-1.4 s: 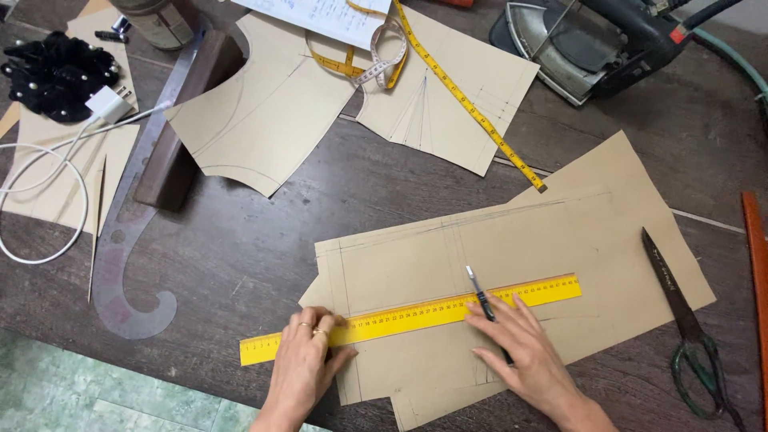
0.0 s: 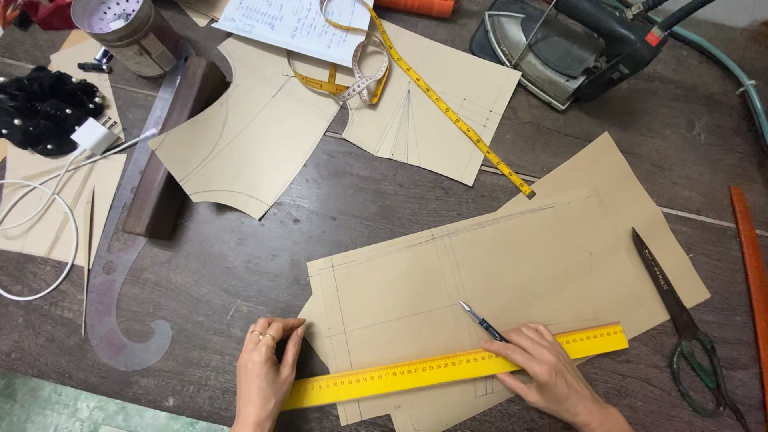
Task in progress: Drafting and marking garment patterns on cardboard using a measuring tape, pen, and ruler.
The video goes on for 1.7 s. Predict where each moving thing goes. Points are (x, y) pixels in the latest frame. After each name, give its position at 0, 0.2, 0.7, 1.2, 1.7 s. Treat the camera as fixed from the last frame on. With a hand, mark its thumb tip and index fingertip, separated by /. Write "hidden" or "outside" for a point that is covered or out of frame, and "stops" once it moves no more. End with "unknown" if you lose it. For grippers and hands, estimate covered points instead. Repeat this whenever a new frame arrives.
yellow ruler: (449, 368) (452, 357) (442, 329) (523, 276) (549, 270)
black pen: (490, 329) (493, 319) (487, 297) (588, 286) (618, 293)
left hand: (301, 332)/(301, 325) (310, 339)/(310, 331) (313, 355)/(307, 341) (364, 286)/(344, 248) (366, 283)/(363, 287)
right hand: (495, 371)/(484, 341) (496, 361)/(486, 332) (489, 339)/(483, 309) (553, 315)/(566, 292) (581, 321)/(594, 298)

